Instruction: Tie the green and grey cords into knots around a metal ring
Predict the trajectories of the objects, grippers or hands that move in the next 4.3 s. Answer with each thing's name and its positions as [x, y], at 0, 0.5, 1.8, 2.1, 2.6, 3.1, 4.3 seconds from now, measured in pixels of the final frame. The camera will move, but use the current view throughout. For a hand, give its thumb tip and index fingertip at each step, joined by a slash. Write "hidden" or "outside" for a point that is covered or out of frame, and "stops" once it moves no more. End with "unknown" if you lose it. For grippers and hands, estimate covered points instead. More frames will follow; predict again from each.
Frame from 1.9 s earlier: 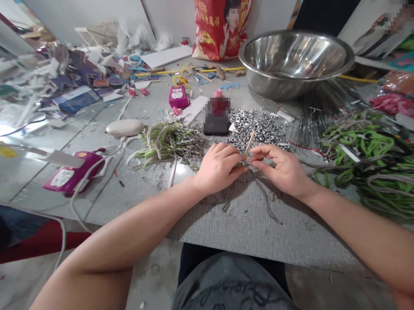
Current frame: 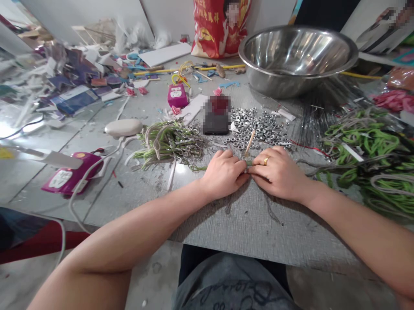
left hand: [247, 174]/[237, 175] [245, 170]/[232, 174] [256, 173]/[249, 180] [249, 170]/[246, 179] [249, 165]/[239, 175] [248, 166]/[242, 171] [238, 172]/[238, 172]
right hand: [252, 173]/[249, 175] [275, 152]/[270, 153] [254, 162]/[256, 164] [256, 174]/[240, 159] [252, 171]/[249, 172] stops

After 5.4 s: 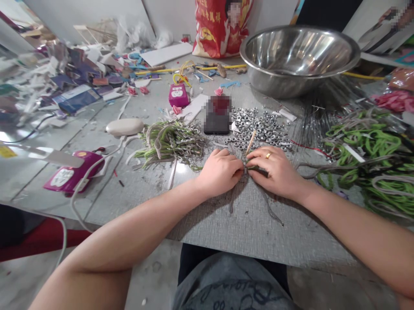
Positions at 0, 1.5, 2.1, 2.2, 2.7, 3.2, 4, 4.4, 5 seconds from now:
green and grey cords: [246, 168] [238, 169] [236, 169] [236, 169] [234, 168] [230, 167] [240, 167] [246, 166] [251, 166]
left hand: [240, 170]/[239, 172] [214, 178]/[212, 180] [211, 178]/[209, 182] [209, 178]/[207, 182] [213, 164]/[210, 163] [215, 157]/[214, 162] [240, 152]/[236, 158] [241, 174]/[257, 160] [249, 170]/[245, 173]
right hand: [249, 170]/[246, 170] [246, 174]/[244, 167] [246, 175]/[244, 173] [246, 175]/[245, 173] [245, 176]/[241, 168] [239, 202]/[228, 183] [246, 172]/[248, 174] [249, 169]/[251, 173] [253, 165]/[254, 174]

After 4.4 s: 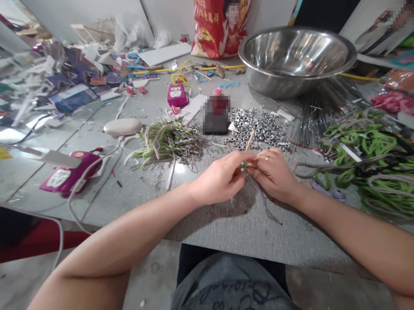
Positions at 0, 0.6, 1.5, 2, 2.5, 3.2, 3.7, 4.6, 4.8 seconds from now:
left hand: [239, 174]/[255, 160] [247, 170]/[244, 174] [236, 173]/[236, 176] [233, 170]/[234, 175] [236, 173]/[235, 175] [237, 170]/[237, 175] [241, 173]/[240, 171] [226, 174]/[225, 174] [224, 171]/[223, 173]

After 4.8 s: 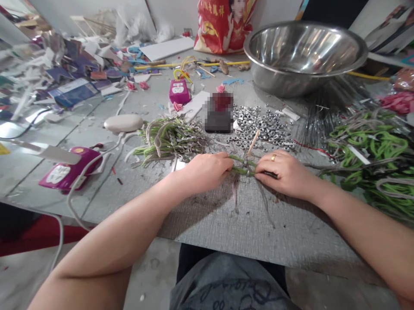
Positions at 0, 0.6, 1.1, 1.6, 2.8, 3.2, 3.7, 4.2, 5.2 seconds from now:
left hand: [226, 170]/[225, 172] [214, 170]/[211, 174] [215, 166]/[225, 160] [248, 176]/[243, 173] [241, 178]/[237, 176] [241, 177]/[238, 174] [241, 177]/[242, 172] [241, 178]/[242, 173] [242, 179]/[244, 175]
right hand: [256, 174]/[257, 177] [276, 169]/[281, 175] [270, 171]/[268, 166] [258, 175]/[260, 178] [255, 176]/[246, 174] [255, 175]/[248, 172] [258, 210]/[261, 213] [249, 167]/[250, 169] [250, 168]/[244, 170]

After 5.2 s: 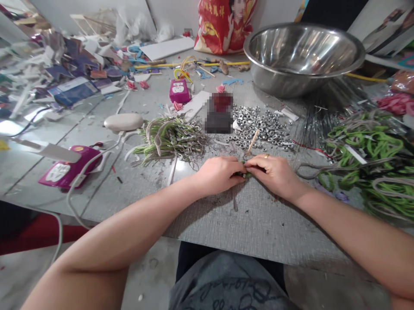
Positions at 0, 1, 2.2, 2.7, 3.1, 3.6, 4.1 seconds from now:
left hand: [242, 178]/[243, 174] [241, 173]/[241, 172] [246, 176]/[243, 169] [236, 171]/[242, 169] [235, 171]/[241, 168] [237, 172]/[242, 167] [243, 172]/[240, 170]
right hand: [249, 167]/[243, 170] [249, 173]/[249, 175] [246, 185]/[247, 162] [250, 172]/[245, 167] [249, 169]/[246, 172] stops

